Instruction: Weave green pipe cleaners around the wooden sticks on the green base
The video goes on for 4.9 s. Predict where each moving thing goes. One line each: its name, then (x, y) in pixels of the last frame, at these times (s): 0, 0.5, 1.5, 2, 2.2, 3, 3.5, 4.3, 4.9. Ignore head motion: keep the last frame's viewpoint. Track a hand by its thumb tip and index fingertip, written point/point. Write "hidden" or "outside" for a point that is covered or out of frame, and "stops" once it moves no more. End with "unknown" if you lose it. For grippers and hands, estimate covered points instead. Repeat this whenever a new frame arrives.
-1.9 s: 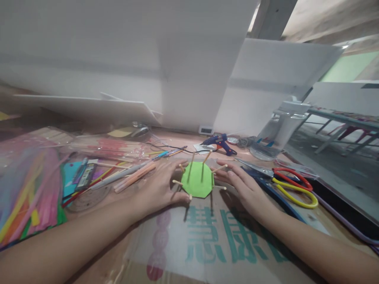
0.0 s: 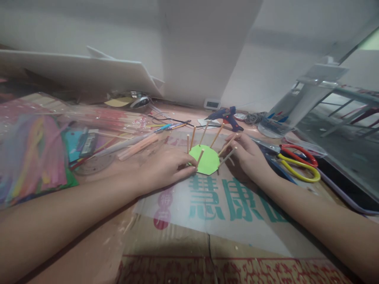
left hand: (196, 170)/(196, 170) (196, 171)/(196, 167) (195, 169)/(196, 168) (195, 169)/(196, 169) (195, 171)/(196, 168) (195, 170)/(196, 169) (186, 162)/(190, 160) (194, 167)/(196, 167) (195, 168)/(193, 169)
right hand: (229, 141)/(227, 142) (229, 142)/(227, 141) (229, 142)/(227, 142) (228, 142)/(226, 142) (228, 142)/(226, 142) (228, 142)/(226, 142) (234, 139)/(232, 140) (213, 183)/(204, 175) (200, 163)/(200, 166)

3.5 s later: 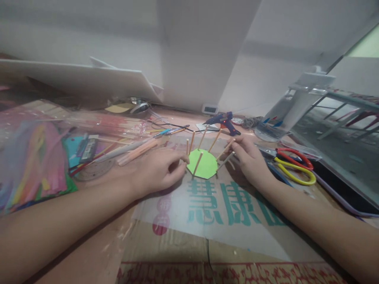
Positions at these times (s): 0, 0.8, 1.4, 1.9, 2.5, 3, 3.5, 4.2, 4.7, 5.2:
left hand: (185, 167)/(189, 164) (192, 171)/(194, 171) (193, 172)/(191, 173) (193, 172)/(191, 174) (192, 173)/(192, 173) (193, 176)/(190, 176) (196, 172)/(199, 172) (195, 173)/(197, 173) stops
right hand: (231, 143)/(229, 144) (211, 187)/(203, 179) (199, 167)/(198, 171) (200, 168)/(198, 171) (212, 189)/(207, 177) stops

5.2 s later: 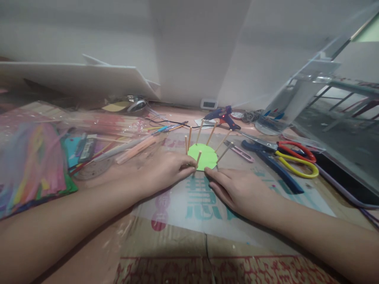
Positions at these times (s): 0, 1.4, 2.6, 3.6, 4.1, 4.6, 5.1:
right hand: (213, 185)/(206, 175) (216, 183)/(209, 175) (216, 183)/(208, 175) (216, 182)/(209, 174) (216, 181)/(208, 174) (216, 183)/(208, 173) (226, 173)/(229, 177)

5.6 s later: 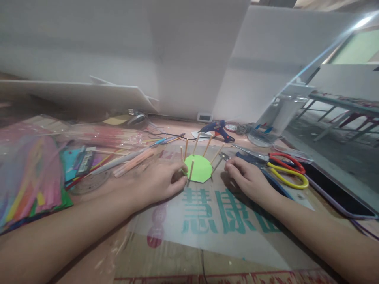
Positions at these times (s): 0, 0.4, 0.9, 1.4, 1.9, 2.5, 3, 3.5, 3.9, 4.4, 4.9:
short wooden stick: (176, 138) (174, 131) (170, 122) (165, 109) (225, 188) (218, 192) (215, 201) (216, 201) (214, 203) (206, 193) (208, 197)
left hand: (183, 178)/(184, 176) (170, 139)/(170, 140) (172, 139)/(169, 137) (155, 117)/(156, 122) (207, 201)/(210, 210) (220, 216)/(218, 231) (222, 213)/(224, 232) (208, 209)/(211, 214) (209, 211)/(209, 215) (203, 201)/(209, 208) (205, 204)/(211, 211)
right hand: (227, 165)/(227, 173) (223, 167)/(223, 174) (222, 169)/(221, 175) (232, 161)/(230, 168) (228, 188)/(223, 187) (215, 189)/(218, 196) (214, 189)/(218, 207) (211, 209)/(207, 209) (227, 195)/(222, 198) (231, 142)/(231, 130) (218, 130)/(217, 131)

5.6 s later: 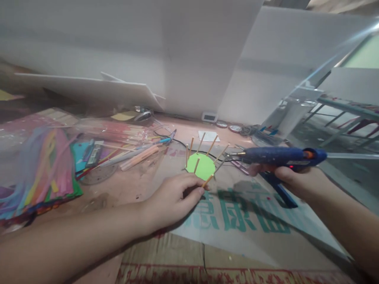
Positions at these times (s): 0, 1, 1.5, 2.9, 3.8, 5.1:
blue hot glue gun: (278, 159) (272, 169) (268, 175) (270, 175) (283, 155) (221, 128)
left hand: (203, 190)/(206, 196) (205, 190)/(209, 194) (205, 191)/(209, 194) (205, 191)/(210, 195) (205, 193)/(211, 195) (210, 198)/(214, 201)

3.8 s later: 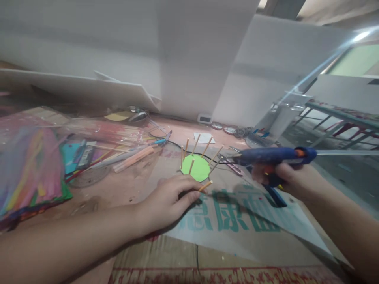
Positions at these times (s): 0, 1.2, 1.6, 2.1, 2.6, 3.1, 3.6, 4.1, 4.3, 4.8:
short wooden stick: (204, 187) (207, 188) (204, 195) (198, 192) (210, 169) (210, 166) (209, 166) stops
blue hot glue gun: (272, 158) (216, 130) stops
left hand: (199, 194)/(205, 197) (203, 199)/(208, 202) (209, 197)/(204, 208) (203, 190)/(194, 205) (183, 178)/(183, 172) (186, 179)/(188, 176) stops
right hand: (282, 161)/(261, 168) (227, 139)/(232, 134) (232, 210)/(213, 198) (207, 195)/(197, 187) (209, 173)/(206, 176) (207, 174)/(205, 176) stops

